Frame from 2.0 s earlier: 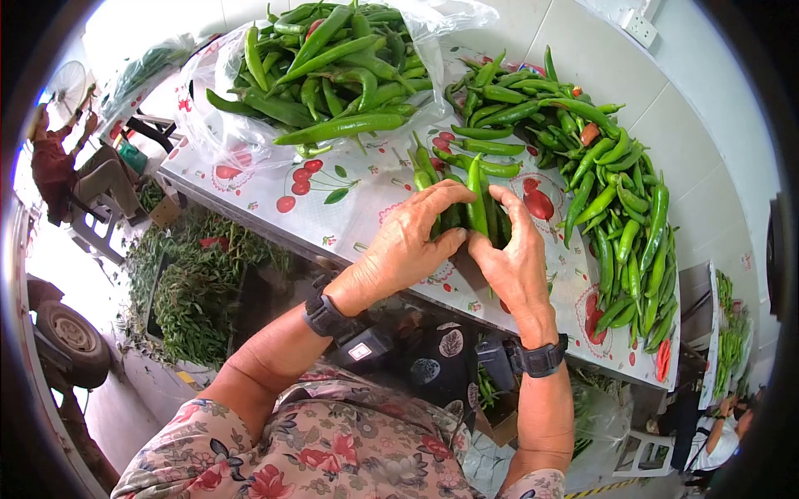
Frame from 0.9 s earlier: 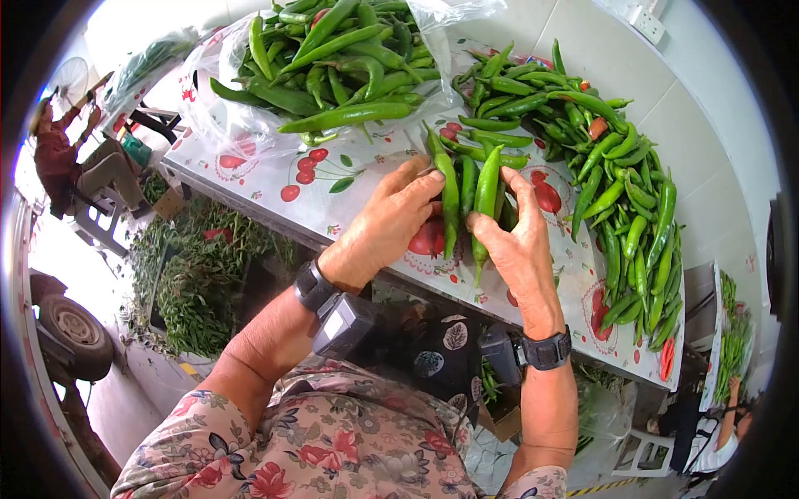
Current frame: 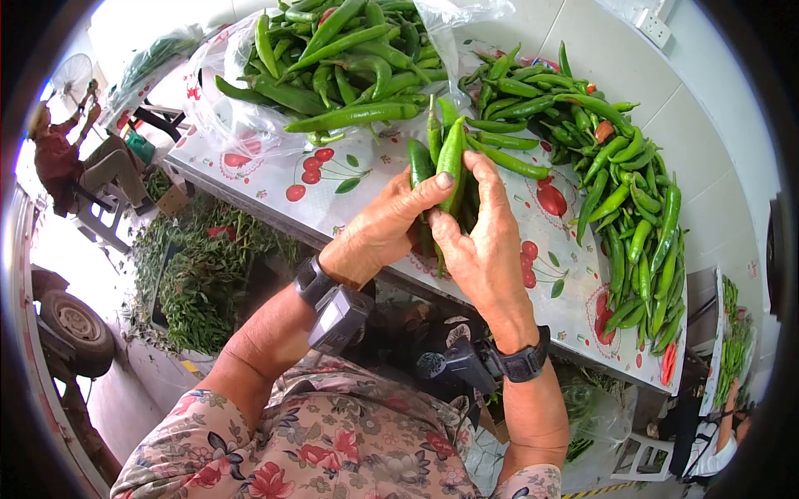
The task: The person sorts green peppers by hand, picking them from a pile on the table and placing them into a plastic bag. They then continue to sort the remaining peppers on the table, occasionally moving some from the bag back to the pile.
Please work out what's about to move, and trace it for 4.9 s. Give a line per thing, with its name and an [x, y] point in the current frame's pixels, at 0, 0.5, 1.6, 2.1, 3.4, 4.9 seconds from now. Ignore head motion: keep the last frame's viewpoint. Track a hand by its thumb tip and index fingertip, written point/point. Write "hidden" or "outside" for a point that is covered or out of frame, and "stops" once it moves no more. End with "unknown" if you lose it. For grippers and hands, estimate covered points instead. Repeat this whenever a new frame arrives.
left hand: [442, 172]/[461, 165] [446, 173]/[464, 170] [441, 177]/[461, 175] [448, 184]/[463, 175] stops
right hand: [438, 216]/[470, 157] [437, 217]/[474, 161] [438, 219]/[479, 161] [441, 220]/[481, 165] [460, 220]/[489, 167] [469, 229]/[479, 184]

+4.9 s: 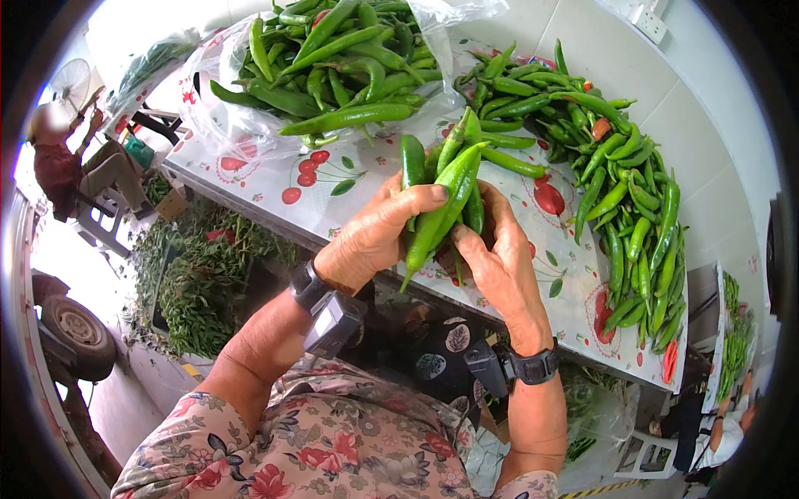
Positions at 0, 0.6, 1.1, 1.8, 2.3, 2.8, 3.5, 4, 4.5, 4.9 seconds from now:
bunch of green peppers: [444, 190] [445, 191] [449, 194] [443, 189] [437, 184] [432, 183] [455, 168] outside [410, 10] outside
single green pepper: hidden hidden hidden hidden hidden hidden hidden [385, 183] [385, 183] [410, 173]
left hand: [445, 188]/[458, 163] [447, 192]/[459, 162] [450, 195]/[463, 165] [433, 182]/[457, 172] [429, 176]/[454, 166] [438, 188]/[452, 161] [451, 165]/[469, 132] outside [398, 20]/outside [370, 5]/outside
right hand: [464, 229]/[474, 183] [471, 210]/[470, 187] [479, 206]/[475, 192] [472, 194]/[468, 168] [482, 202]/[485, 172] [459, 204]/[467, 168] [514, 211]/[499, 189] [444, 237]/[439, 218] [394, 234]/[406, 192] [418, 235]/[436, 199]

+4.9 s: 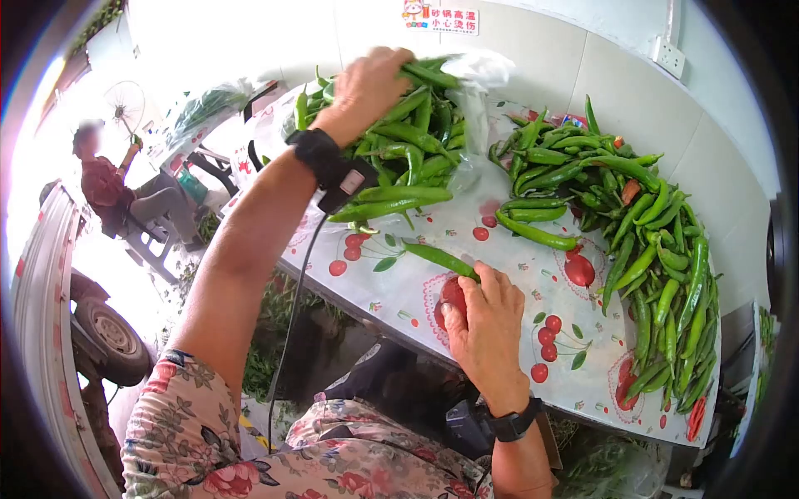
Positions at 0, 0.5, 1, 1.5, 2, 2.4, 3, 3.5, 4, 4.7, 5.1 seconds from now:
single green pepper: [442, 259] [445, 262] [446, 263] [459, 280] [534, 303] [536, 306] [587, 291] [574, 300] [580, 301] [579, 296] [584, 290]
small bunch of green peppers: [534, 218] [534, 218] [534, 218] [534, 218] [541, 217] [532, 232] [532, 209] [537, 228] [510, 209] [537, 241] [529, 259]
left hand: [405, 84]/[409, 60] [356, 80]/[358, 62] [407, 265]/[430, 247] [410, 260]/[426, 246] [545, 201]/[552, 176] [506, 235]/[515, 220] [554, 179]/[548, 165] [532, 232]/[523, 204] [516, 230]/[508, 213] [526, 269]/[533, 230] [535, 280]/[541, 254]
right hand: [450, 312]/[467, 280] [448, 310]/[464, 278] [451, 306]/[462, 281] [485, 312]/[482, 299] [553, 331]/[556, 310] [555, 331]/[562, 311] [597, 332]/[606, 308] [585, 335]/[591, 311] [585, 336]/[591, 318] [576, 338]/[578, 320] [587, 342]/[591, 319]

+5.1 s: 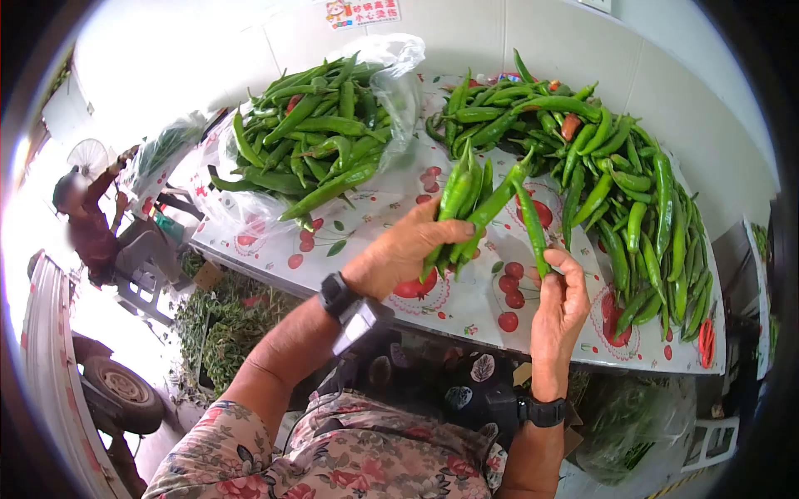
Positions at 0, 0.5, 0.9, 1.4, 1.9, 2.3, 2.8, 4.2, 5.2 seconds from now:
single green pepper: [533, 228] [516, 234] [525, 236] [524, 235] [519, 239] [524, 248] stops
small bunch of green peppers: [466, 210] [469, 212] [428, 168] [241, 93] [279, 40] [306, 58] [340, 46] hidden hidden
clear plastic bag of peppers: [306, 137] [306, 137] [306, 137] [306, 137] [306, 137] [306, 137] [205, 50] [277, 8] outside
left hand: [471, 227]/[479, 203] [470, 241]/[476, 209] [423, 219]/[425, 165] [243, 104]/[255, 92] [264, 63]/[273, 46] [291, 75]/[303, 50] [330, 59]/[339, 48] [358, 60]/[367, 39] [344, 63]/[354, 55]
right hand: [550, 281]/[547, 256] [517, 276]/[518, 259] [518, 280]/[515, 268] [515, 277]/[513, 258] [511, 250]/[510, 245] [420, 37]/[449, 48] outside outside outside

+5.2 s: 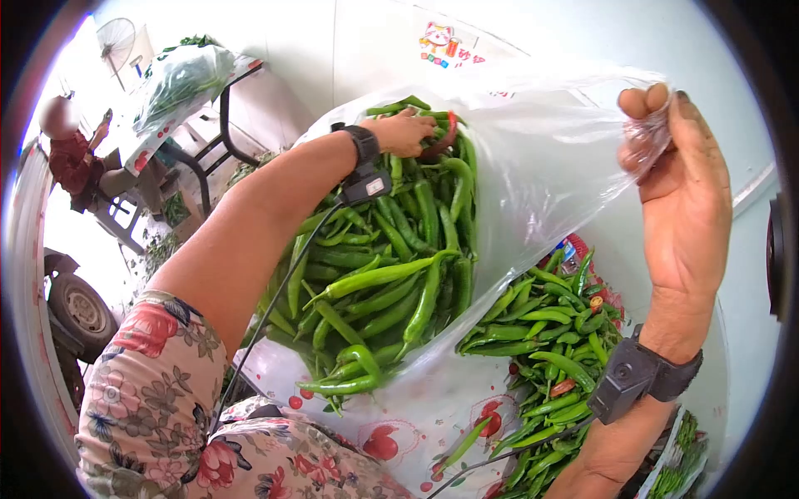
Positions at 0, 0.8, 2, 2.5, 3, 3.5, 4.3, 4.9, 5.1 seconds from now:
clear plastic bag of peppers: [399, 243] [348, 287] [341, 292] [330, 292] [332, 287] [336, 270] [338, 283] [346, 283] [332, 293]
left hand: [412, 149]/[429, 136] [360, 318]/[420, 286] [329, 342]/[364, 313] [355, 300]/[358, 287] [378, 227]/[392, 207] [344, 169]/[339, 138] [193, 240]/[202, 226] [251, 365]/[267, 369] [241, 408]/[251, 410]
right hand: [683, 101]/[645, 84] [672, 108]/[635, 87] [668, 126]/[636, 101] [667, 138]/[637, 117] [674, 144]/[644, 121] [663, 135]/[628, 107] [637, 187]/[619, 162] [650, 198]/[617, 173] [656, 189]/[621, 163]

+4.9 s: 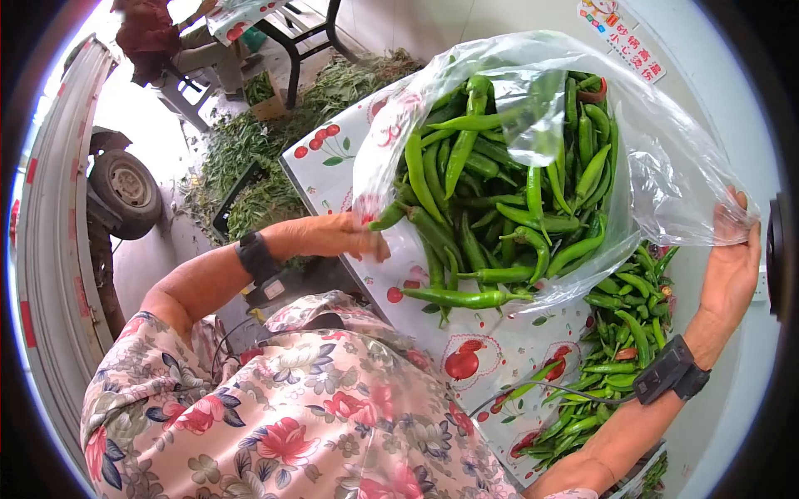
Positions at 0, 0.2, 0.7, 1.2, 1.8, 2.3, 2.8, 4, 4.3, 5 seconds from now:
clear plastic bag of peppers: [512, 181] [509, 183] [531, 176] [512, 115] [520, 130] [506, 155] [513, 153] [504, 158] [511, 159] [508, 170]
left hand: [380, 241]/[386, 251] [369, 289]/[372, 294] [421, 177]/[415, 218] unknown

